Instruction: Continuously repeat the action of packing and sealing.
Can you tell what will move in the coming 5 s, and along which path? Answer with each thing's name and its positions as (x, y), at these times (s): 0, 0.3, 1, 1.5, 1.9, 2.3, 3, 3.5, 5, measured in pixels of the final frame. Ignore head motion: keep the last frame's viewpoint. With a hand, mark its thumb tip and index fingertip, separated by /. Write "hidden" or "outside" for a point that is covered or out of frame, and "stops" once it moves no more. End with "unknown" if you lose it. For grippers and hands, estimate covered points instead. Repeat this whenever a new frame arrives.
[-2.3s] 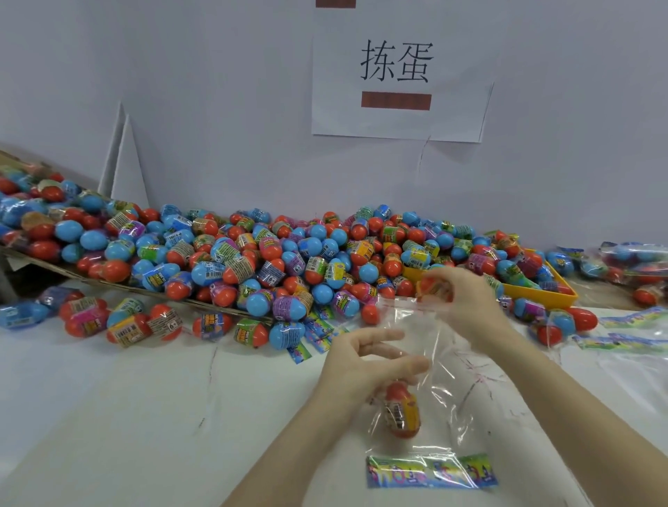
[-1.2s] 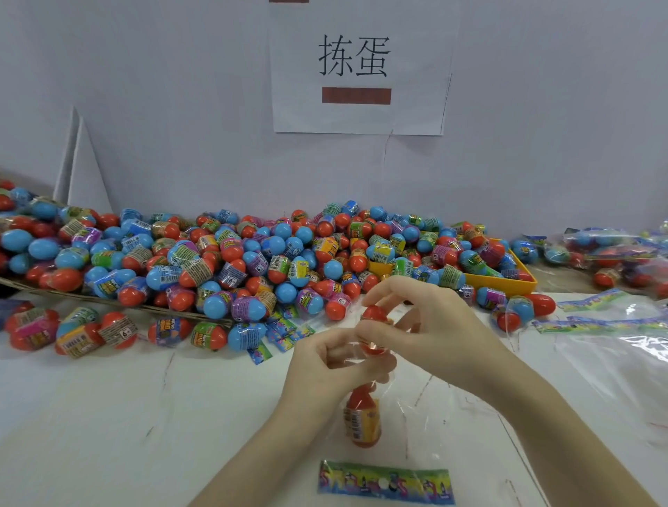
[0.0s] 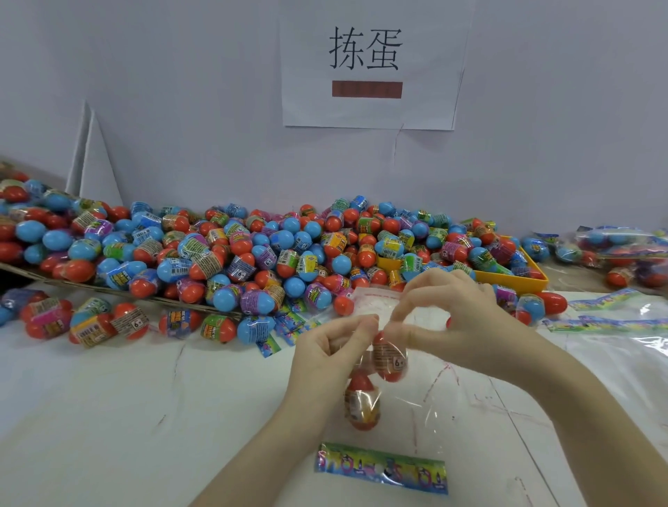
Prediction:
clear plastic bag with colorful header: (386, 397) (381, 395) (381, 409) (384, 383) (384, 381) (386, 390) (395, 408) (391, 403) (390, 391)
red toy egg with yellow label: (362, 400) (356, 399) (354, 411) (361, 397) (359, 394) (362, 402) (371, 415) (366, 416) (367, 400)
red toy egg with orange label: (389, 355) (391, 383) (395, 408) (394, 383) (394, 382) (400, 392) (412, 411) (410, 421) (406, 394)
blue toy egg with green label: hidden hidden hidden hidden (415, 245) (395, 295) (395, 316) (406, 274) (369, 328)
left hand: (380, 320)/(390, 316) (375, 317)/(384, 314) (373, 321)/(383, 330) (356, 306)/(371, 314) (376, 326)/(372, 316) (388, 335)/(382, 329) (401, 343)/(401, 325) (395, 329)/(396, 320) (401, 344)/(390, 314)
right hand: (391, 334)/(380, 327) (381, 365)/(390, 363) (385, 306)/(379, 309) (398, 265)/(418, 248) (408, 258)/(440, 211) (387, 298)/(386, 282) (387, 311)/(391, 288) (417, 263)/(403, 256) (369, 316)/(372, 317)

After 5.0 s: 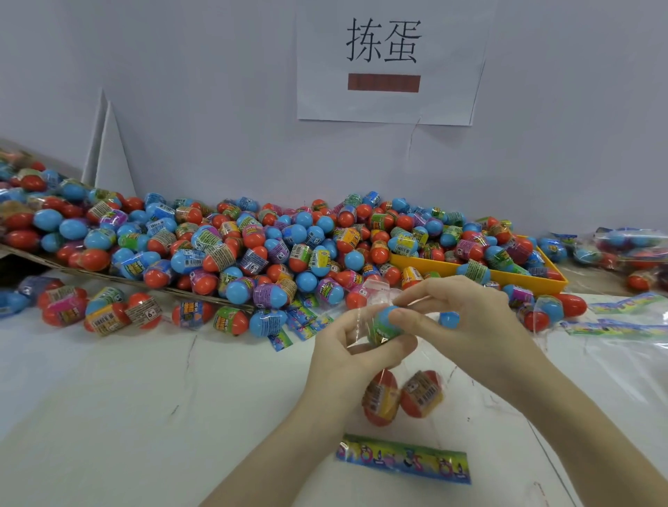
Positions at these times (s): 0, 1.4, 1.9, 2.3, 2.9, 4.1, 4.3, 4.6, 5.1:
clear plastic bag with colorful header: (405, 389) (395, 387) (396, 387) (396, 387) (394, 383) (405, 397) (409, 411) stops
red toy egg with yellow label: (381, 397) (375, 405) (377, 408) (376, 406) (373, 401) (382, 428) (388, 437) (383, 440) (383, 442)
red toy egg with orange label: (422, 393) (415, 404) (417, 407) (417, 406) (413, 402) (422, 422) (427, 430) stops
blue toy egg with green label: (386, 324) (374, 346) (375, 348) (377, 348) (373, 344) (384, 376) (393, 383) stops
blue toy egg with blue label: hidden (441, 271) (429, 277) (426, 309) (420, 360) (420, 371) (426, 381) (416, 384) (417, 385)
left hand: (417, 341)/(406, 311) (421, 354)/(405, 320) (427, 360)/(410, 320) (429, 361)/(414, 316) (425, 348)/(410, 315) (378, 307)/(395, 301) (375, 312)/(411, 327) (371, 312)/(404, 333) (386, 317)/(392, 339)
right hand: (388, 312)/(389, 313) (420, 298)/(435, 244) (419, 303)/(429, 250) (414, 326)/(408, 295) (403, 339)/(395, 338) (385, 301)/(382, 287) (383, 308)/(381, 305) (384, 310)/(386, 322) (386, 307)/(394, 324)

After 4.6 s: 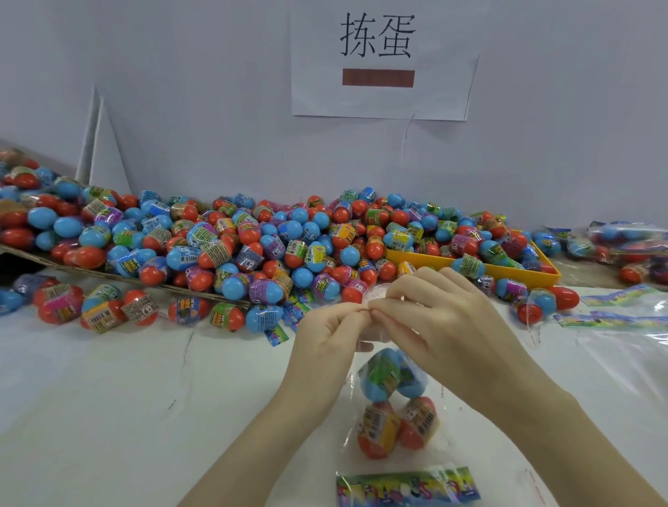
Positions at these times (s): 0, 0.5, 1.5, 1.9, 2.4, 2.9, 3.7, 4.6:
clear plastic bag with colorful header: (400, 406) (401, 406) (404, 386) (398, 382) (371, 376) (373, 377) (376, 379) (378, 364)
red toy egg with yellow label: (378, 430) (378, 432) (388, 406) (378, 407) (350, 401) (353, 402) (354, 404) (357, 388)
red toy egg with orange label: (417, 422) (418, 423) (421, 393) (415, 399) (388, 397) (390, 398) (393, 402) (397, 387)
blue toy egg with green label: (381, 375) (384, 377) (386, 358) (379, 360) (355, 355) (356, 356) (359, 359) (363, 339)
blue toy egg with blue label: (410, 375) (411, 376) (416, 349) (413, 353) (390, 351) (391, 352) (396, 355) (402, 345)
thin adhesive backing strip: hidden (380, 300) (488, 298) (414, 290) hidden hidden hidden hidden
left hand: (366, 306)/(398, 326) (379, 309)/(386, 332) (346, 303)/(378, 309) (344, 299)/(378, 306) (324, 292)/(357, 300) (328, 292)/(360, 301) (333, 294)/(363, 303) (393, 348)/(390, 336)
right hand: (378, 303)/(381, 315) (380, 300)/(388, 317) (574, 268)/(576, 282) (421, 268)/(423, 289) (545, 270)/(538, 258) (516, 301)/(514, 211) (502, 212)/(480, 217) (408, 300)/(389, 280)

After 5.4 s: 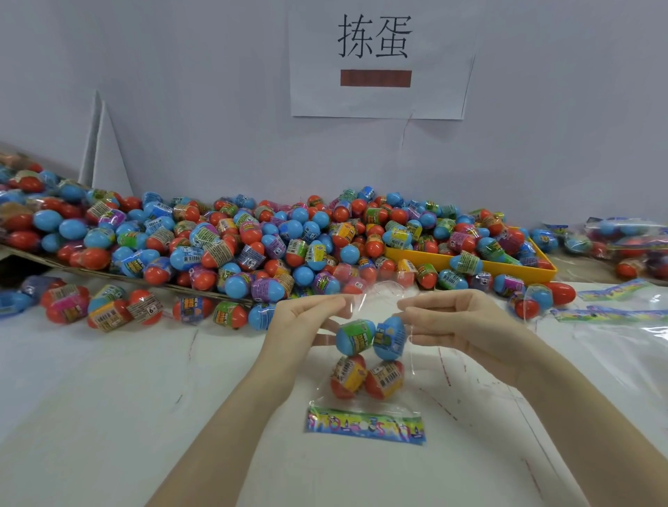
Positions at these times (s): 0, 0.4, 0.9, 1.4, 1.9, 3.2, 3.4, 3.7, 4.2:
clear plastic bag with colorful header: (371, 361) (374, 351) (375, 360) (369, 357) (366, 364) (368, 392) (369, 390) (367, 390) (367, 396)
red toy egg with yellow label: (349, 376) (355, 369) (355, 377) (350, 374) (345, 380) (348, 397) (348, 395) (347, 393) (346, 402)
red toy egg with orange label: (384, 379) (389, 368) (391, 376) (385, 374) (382, 381) (385, 394) (385, 393) (384, 392) (385, 405)
blue toy egg with green label: (355, 337) (356, 330) (356, 335) (352, 334) (349, 338) (349, 353) (349, 350) (349, 349) (352, 357)
blue toy egg with blue label: (389, 339) (390, 328) (392, 333) (387, 333) (383, 339) (384, 350) (385, 349) (383, 349) (385, 362)
left hand: (346, 296)/(361, 303) (336, 303)/(351, 303) (331, 319)/(339, 314) (327, 312)/(331, 319) (326, 319)/(332, 313) (345, 345)/(335, 337) (336, 351)/(335, 336) (331, 349)/(330, 321) (336, 355)/(334, 324)
right hand: (410, 320)/(395, 309) (401, 311)/(396, 307) (413, 315)/(403, 309) (408, 313)/(402, 313) (402, 327)/(397, 320) (406, 339)/(406, 343) (408, 336)/(404, 341) (407, 341)/(409, 346) (375, 352)/(381, 321)

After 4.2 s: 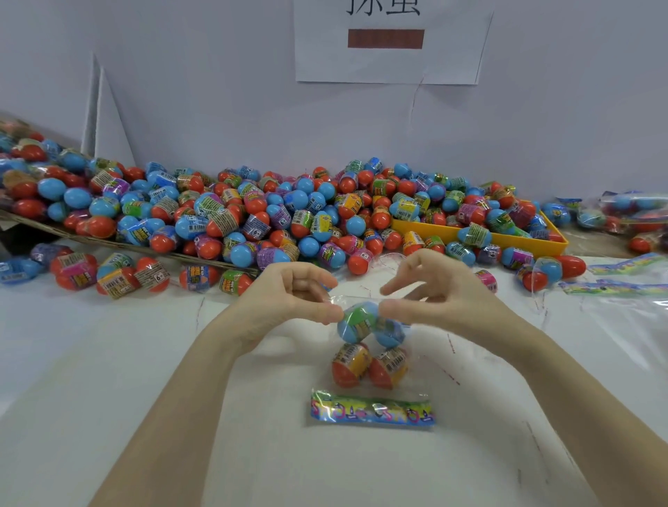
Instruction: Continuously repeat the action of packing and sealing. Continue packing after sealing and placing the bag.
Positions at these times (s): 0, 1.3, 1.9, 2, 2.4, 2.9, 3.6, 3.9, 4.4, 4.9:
clear plastic bag with colorful header: (372, 359) (377, 299) (647, 190) (626, 221) stops
red toy egg with yellow label: (351, 365) (357, 307) hidden hidden hidden hidden hidden hidden hidden hidden
red toy egg with orange label: (389, 368) (394, 309) hidden hidden hidden hidden hidden hidden hidden hidden
blue toy egg with green label: (357, 322) (365, 269) hidden hidden hidden hidden hidden hidden hidden hidden
blue toy egg with blue label: (390, 327) (401, 268) hidden hidden hidden hidden hidden hidden hidden hidden
clear plastic bag with colorful header: hidden hidden hidden hidden outside outside (351, 261) (363, 231) (401, 359) (392, 345)
left hand: (342, 320)/(339, 291) (347, 245)/(375, 264) (308, 246)/(329, 269) (321, 256)/(328, 286) (337, 283)/(333, 302) (336, 279)/(335, 296) (345, 255)/(358, 263) (333, 241)/(351, 242) (393, 298)/(400, 309) (396, 297)/(394, 309)
right hand: (381, 316)/(387, 288) (383, 274)/(370, 279) (616, 211)/(581, 228) (579, 225)/(577, 228) (599, 323)/(626, 331) (647, 282)/(664, 289) (364, 322)/(352, 243) (412, 235)/(406, 217) (407, 311)/(393, 315) (399, 283)/(393, 288)

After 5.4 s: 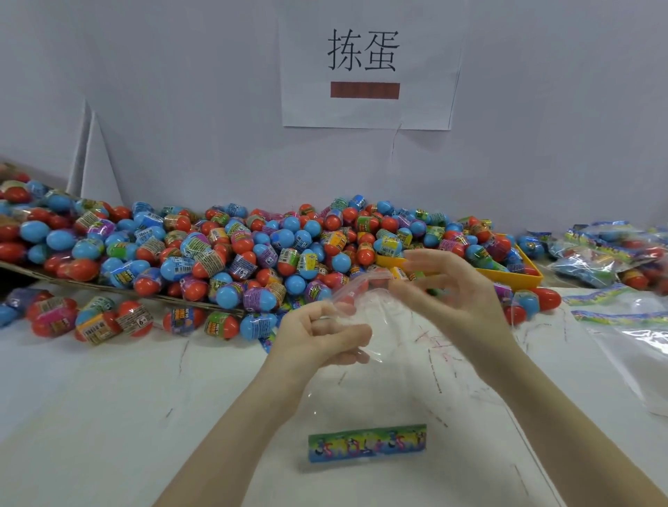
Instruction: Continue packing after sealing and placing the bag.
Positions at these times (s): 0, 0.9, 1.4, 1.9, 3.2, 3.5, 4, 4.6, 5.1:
clear plastic bag with colorful header: (365, 371) (361, 312) (376, 393) (373, 385) (377, 407) (388, 402) (386, 408) (382, 403) (388, 397)
red toy egg with pink label: hidden hidden hidden (463, 318) (391, 322) (380, 331) (364, 384) (364, 385) (370, 380)
red toy egg with pink label: (345, 299) (345, 299) (345, 299) (345, 299) (345, 299) (345, 299) (345, 299) (353, 291) (396, 302)
left hand: (373, 335)/(360, 320) (334, 294)/(336, 313) (387, 327)/(392, 323) (370, 335)/(362, 334) (399, 348)/(399, 323) (401, 348)/(401, 327) (396, 351)/(389, 339) (388, 355)/(384, 336) (396, 348)/(394, 317)
right hand: (395, 283)/(401, 256) (357, 300)/(388, 251) (397, 337)/(390, 253) (442, 321)/(446, 295) (395, 295)/(382, 301) (384, 308)/(376, 311) (363, 323)/(352, 351) (342, 302)/(353, 284) (384, 316)/(389, 284)

